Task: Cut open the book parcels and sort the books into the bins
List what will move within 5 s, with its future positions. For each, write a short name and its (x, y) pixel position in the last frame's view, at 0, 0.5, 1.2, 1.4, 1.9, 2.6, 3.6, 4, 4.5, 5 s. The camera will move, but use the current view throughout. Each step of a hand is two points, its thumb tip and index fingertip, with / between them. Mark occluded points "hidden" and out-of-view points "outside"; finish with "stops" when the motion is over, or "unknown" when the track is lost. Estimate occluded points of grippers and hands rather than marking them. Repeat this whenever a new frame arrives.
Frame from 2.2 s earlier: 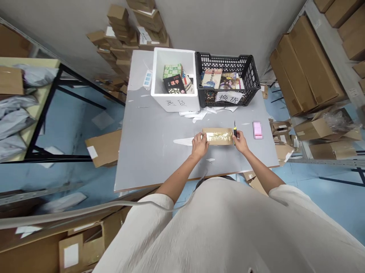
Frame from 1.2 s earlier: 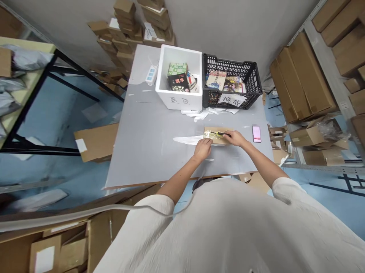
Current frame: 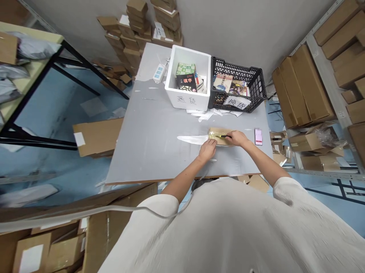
black and yellow utility knife: (225, 136) (235, 138) (239, 139) (243, 139) (248, 139) (247, 139) (242, 137) (241, 140) (247, 143) (242, 144)
left hand: (213, 147)/(218, 144) (214, 147)/(218, 144) (215, 144)/(216, 145) (214, 143)/(215, 145) (219, 145)/(219, 142) (224, 143)/(226, 139) (223, 145)/(228, 139) (224, 145)/(228, 139) (226, 142)/(229, 132) (225, 138)/(230, 131)
right hand: (226, 137)/(227, 138) (234, 139)/(236, 141) (239, 140)/(239, 142) (242, 140)/(243, 141) (250, 140)/(249, 141) (249, 140)/(248, 143) (244, 138)/(244, 140) (245, 141)/(242, 142) (248, 144)/(248, 146) (244, 146)/(241, 142)

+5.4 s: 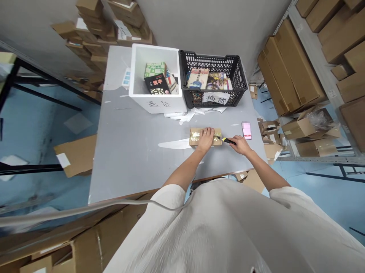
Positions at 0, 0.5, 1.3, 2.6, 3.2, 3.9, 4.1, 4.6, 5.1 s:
small taped cardboard box: (206, 136) (206, 137) (206, 141) (198, 138) (195, 141) stops
black and yellow utility knife: (229, 141) (237, 135) (215, 131) (217, 138) (219, 138) (216, 138) (219, 142) (221, 144) (217, 146)
left hand: (210, 137)/(214, 129) (210, 138)/(213, 130) (202, 151)/(204, 147) (200, 149)/(206, 139) (202, 150)/(205, 140) stops
right hand: (229, 143)/(227, 139) (236, 138)/(235, 133) (215, 135)/(215, 130) (214, 140)/(216, 139) (219, 139)/(220, 142) (219, 138)/(218, 139) (221, 142)/(222, 145) (221, 145)/(223, 149) (221, 146)/(222, 150)

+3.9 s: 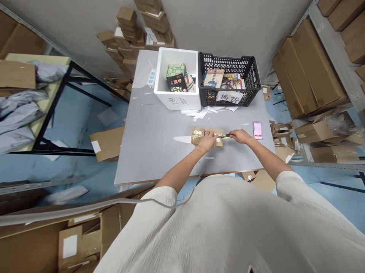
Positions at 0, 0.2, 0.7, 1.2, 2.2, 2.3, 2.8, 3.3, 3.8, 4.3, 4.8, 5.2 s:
black and yellow utility knife: (227, 136) (229, 139) (231, 141) (227, 143) (233, 142) (232, 142) (231, 141) (229, 141) (241, 134) (240, 135) (240, 136) (237, 139)
left hand: (213, 146)/(217, 138) (212, 146)/(217, 138) (213, 146)/(217, 139) (213, 146)/(217, 139) (213, 137)/(218, 129) (214, 136)/(218, 129) (215, 137)/(218, 129) (215, 136)/(217, 130) (215, 137)/(217, 130) (210, 141)/(213, 134) (200, 146)/(199, 135) (203, 145)/(201, 137)
right hand: (230, 136)/(228, 136) (231, 139)/(232, 142) (231, 142)/(233, 146) (231, 143)/(232, 147) (233, 145)/(231, 140) (233, 145)/(230, 140) (232, 145)/(230, 139) (230, 145)/(228, 139) (240, 139)/(240, 133) (240, 141)/(240, 136) (239, 142)/(241, 139) (227, 135)/(227, 130)

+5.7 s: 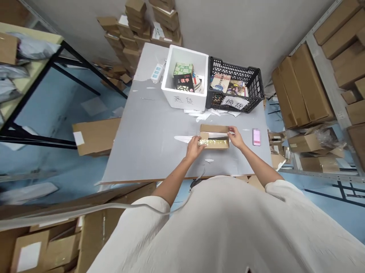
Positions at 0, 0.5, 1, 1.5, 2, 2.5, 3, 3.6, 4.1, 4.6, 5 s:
small taped cardboard box: (214, 138) (214, 139) (214, 141) (214, 139) (213, 141) (214, 144) (214, 142) (213, 141) (214, 141) (210, 138) (201, 127)
green and yellow book: hidden hidden hidden hidden hidden (213, 135) (240, 124) (234, 140) stops
translucent white wrapping sheet: (217, 135) (217, 135) (217, 135) (217, 135) (209, 137) (212, 133) (241, 123) (235, 140) stops
left hand: (204, 145)/(202, 138) (203, 143)/(203, 143) (204, 153)/(213, 146) (202, 151)/(202, 133) (204, 151)/(204, 130) (203, 151)/(203, 130) (202, 151)/(203, 131) (201, 151)/(201, 133) (198, 144)/(199, 137) (198, 151)/(203, 148) (189, 140)/(196, 138)
right hand: (226, 132)/(227, 127) (225, 132)/(223, 131) (222, 138)/(221, 134) (221, 135)/(220, 135) (220, 138)/(219, 135) (223, 135)/(221, 133) (247, 128)/(246, 127) (239, 143)/(240, 139) (229, 143)/(226, 139) (225, 148)/(223, 149) (218, 137)/(216, 138)

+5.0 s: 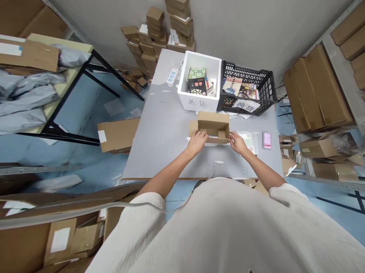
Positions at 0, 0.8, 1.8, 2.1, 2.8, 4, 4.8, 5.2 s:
small taped cardboard box: (213, 129) (193, 121) stops
green and yellow book: (247, 143) (247, 143) (244, 143) (244, 142) (243, 141) (229, 145) (238, 143) (243, 144)
translucent white wrapping sheet: (248, 143) (248, 143) (246, 142) (247, 142) (246, 140) (229, 141) (224, 141) (232, 138)
left hand: (201, 141)/(207, 139) (189, 134)/(194, 129) (231, 151)/(234, 147) (236, 154)/(239, 150) (239, 151)/(239, 146) (219, 154)/(220, 147) (222, 155)/(223, 150) (234, 148)/(236, 146)
right hand: (229, 139)/(227, 140) (211, 132)/(207, 129) (249, 150)/(249, 144) (248, 149)/(248, 143) (247, 143)/(248, 140) (235, 152)/(234, 148) (243, 145)/(243, 143) unknown

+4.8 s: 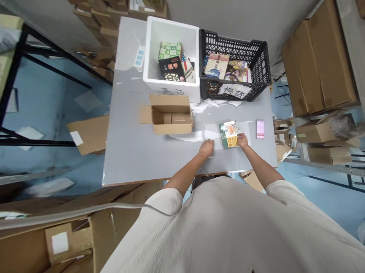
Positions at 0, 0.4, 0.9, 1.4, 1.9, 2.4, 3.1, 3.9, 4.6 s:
green and yellow book: (229, 134) (235, 135) (241, 135) (234, 137) (225, 139) stops
translucent white wrapping sheet: (213, 135) (221, 131) (221, 132) (218, 124) (214, 127) (207, 124) (173, 112) (177, 115) (171, 115)
left hand: (212, 149)/(214, 144) (225, 140)/(227, 138) (228, 141)/(229, 139) (219, 129)/(220, 129) (210, 133)/(210, 133) (208, 132)/(211, 127) (177, 121)/(181, 119) (175, 119)/(177, 113) (200, 125)/(206, 122)

